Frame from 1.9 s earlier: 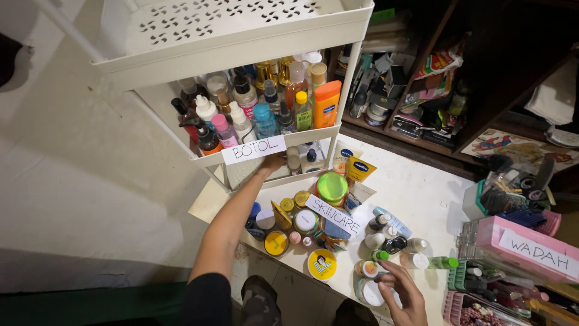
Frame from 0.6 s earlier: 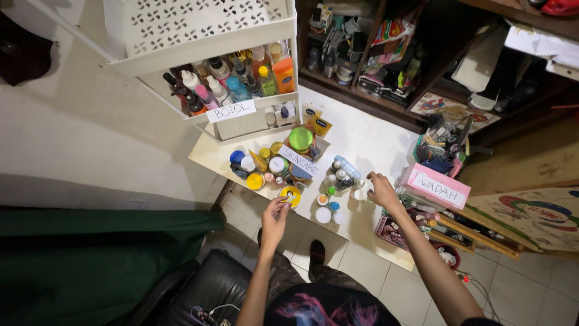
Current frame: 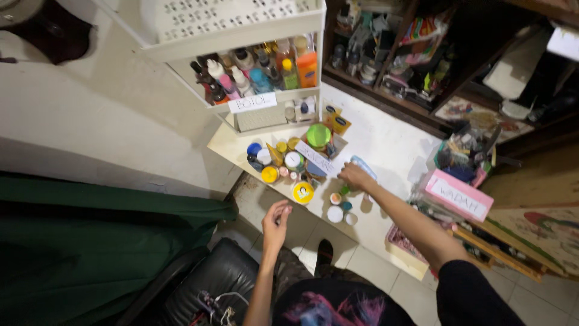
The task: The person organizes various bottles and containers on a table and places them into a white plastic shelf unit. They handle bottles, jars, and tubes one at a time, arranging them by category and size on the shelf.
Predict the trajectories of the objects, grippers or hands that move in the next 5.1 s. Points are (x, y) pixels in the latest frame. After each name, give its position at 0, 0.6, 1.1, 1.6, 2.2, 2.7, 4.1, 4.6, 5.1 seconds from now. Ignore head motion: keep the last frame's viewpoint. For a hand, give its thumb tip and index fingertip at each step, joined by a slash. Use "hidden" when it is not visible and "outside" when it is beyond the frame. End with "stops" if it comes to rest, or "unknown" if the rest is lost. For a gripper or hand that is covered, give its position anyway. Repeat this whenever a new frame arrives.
white roll-on bottle: (341, 168) (338, 153) (316, 174) (258, 138) (279, 118) stops
light blue bottle: (364, 167) (364, 167) (364, 167) (364, 167) (364, 167) (364, 167) (360, 165) (384, 137) (382, 169)
left hand: (287, 210)/(287, 203) (304, 191)/(297, 175) (321, 196)/(316, 173) (258, 144)/(256, 129) (282, 127)/(277, 113) (284, 129)/(282, 114) (299, 202)/(298, 197) (310, 197)/(310, 192) (369, 181)/(365, 164)
right hand: (348, 181)/(344, 179) (345, 155)/(345, 140) (321, 179)/(315, 160) (362, 187)/(364, 171) (358, 201)/(361, 189) (356, 197)/(361, 184) (365, 171)/(369, 166) (383, 146)/(381, 140) (387, 188)/(382, 174)

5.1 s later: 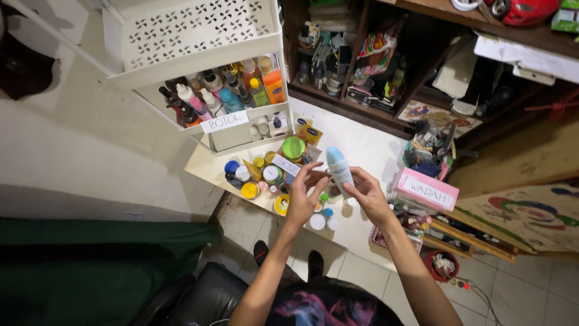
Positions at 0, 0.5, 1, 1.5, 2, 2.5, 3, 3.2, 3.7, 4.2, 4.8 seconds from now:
light blue bottle: (339, 169) (331, 179) (250, 176) (220, 147) (236, 134) (232, 138) (247, 82) (245, 82) (266, 118) (296, 136) (303, 143)
left hand: (326, 181)/(322, 166) (329, 193)/(324, 173) (256, 184)/(252, 170) (218, 150)/(218, 142) (237, 136)/(233, 127) (232, 136)/(229, 127) (242, 81)/(238, 65) (241, 82)/(237, 66) (259, 119)/(252, 107) (240, 74)/(241, 71) (244, 76)/(244, 68)
right hand: (343, 186)/(338, 174) (340, 195)/(339, 181) (326, 209)/(326, 190) (314, 207)/(316, 193) (313, 213)/(316, 202) (300, 199)/(303, 185) (291, 185)/(295, 171) (300, 189)/(304, 174) (271, 123)/(273, 112) (293, 144)/(295, 139) (299, 150)/(303, 146)

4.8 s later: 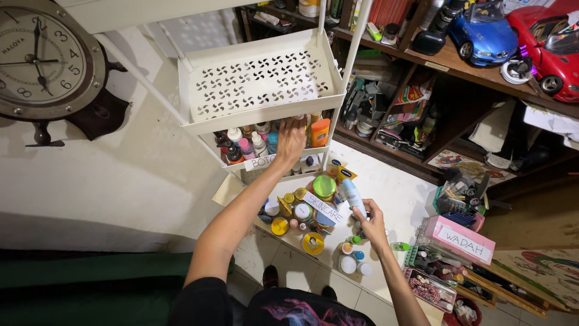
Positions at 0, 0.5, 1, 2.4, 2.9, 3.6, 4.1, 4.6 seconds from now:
light blue bottle: (354, 197) (336, 167) (312, 155) (304, 146) stops
small clear bottle with green cap: (401, 246) (401, 246) (401, 246) (401, 246) (401, 246) (408, 257) (428, 245) (347, 251)
left hand: (301, 132)/(302, 125) (326, 172)/(316, 155) (314, 164)/(306, 150) (313, 172)/(295, 145) (327, 184)/(310, 161) (349, 269)/(346, 256) (338, 274)/(334, 260) (347, 260)/(336, 235)
right hand: (354, 208)/(357, 203) (331, 181)/(333, 171) (313, 157)/(313, 144) (320, 171)/(321, 159) (376, 208)/(382, 196) (410, 268)/(410, 249) (423, 247)/(423, 238) (357, 233)/(352, 218)

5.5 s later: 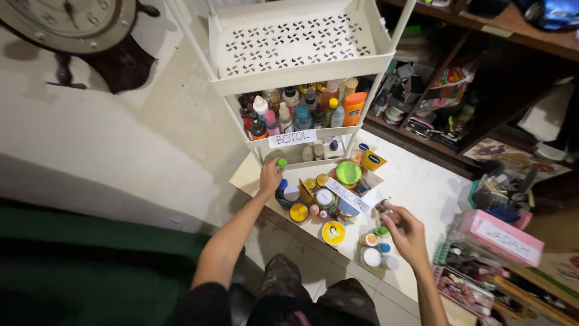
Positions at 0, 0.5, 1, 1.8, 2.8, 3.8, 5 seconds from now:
small clear bottle with green cap: (280, 166) (302, 152) stops
brown bottle with white cap: (383, 205) (383, 205) (383, 205) (383, 205) (393, 190) (277, 156) (305, 132)
left hand: (281, 170)/(282, 158) (304, 160)/(301, 149) (302, 157)/(297, 148) (336, 242)/(333, 235) (419, 221)/(420, 206) (287, 166)/(281, 154) (317, 136)/(315, 129)
right hand: (383, 217)/(384, 206) (381, 227)/(381, 217) (407, 231)/(410, 220) (411, 208)/(411, 194) (456, 187)/(447, 188) (392, 216)/(389, 207) (379, 248)/(379, 239)

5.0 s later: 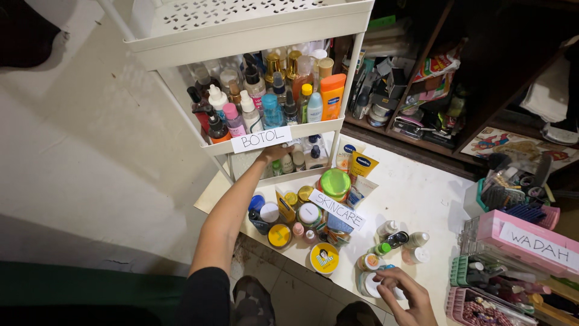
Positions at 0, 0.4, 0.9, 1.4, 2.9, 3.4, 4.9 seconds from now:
clear bottle with pink label: (387, 228) (387, 228) (387, 228) (387, 228) (358, 201) (317, 217) hidden
left hand: (293, 148)/(291, 141) (293, 147)/(292, 140) (331, 211)/(326, 199) (368, 308)/(364, 291) (332, 249)/(319, 224) (332, 238)/(321, 208) (270, 166)/(275, 158)
right hand: (380, 289)/(379, 275) (387, 288)/(387, 273) (445, 277)/(441, 263) (441, 251)/(444, 234) (384, 172)/(378, 178) (331, 192)/(328, 183) (373, 274)/(372, 260)

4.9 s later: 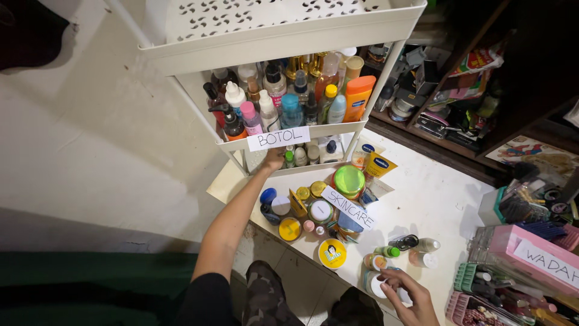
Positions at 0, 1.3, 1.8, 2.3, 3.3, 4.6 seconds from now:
small clear bottle with green cap: (389, 252) (389, 252) (408, 240) (457, 267) (252, 209) (276, 154)
left hand: (281, 156)/(286, 148) (317, 299)/(317, 287) (326, 304)/(326, 291) outside/(430, 286) (256, 222)/(246, 198) (275, 169)/(269, 147)
right hand: (384, 287)/(383, 272) (419, 282)/(410, 261) (415, 255)/(418, 238) outside (387, 267)/(381, 228) (413, 271)/(416, 249)

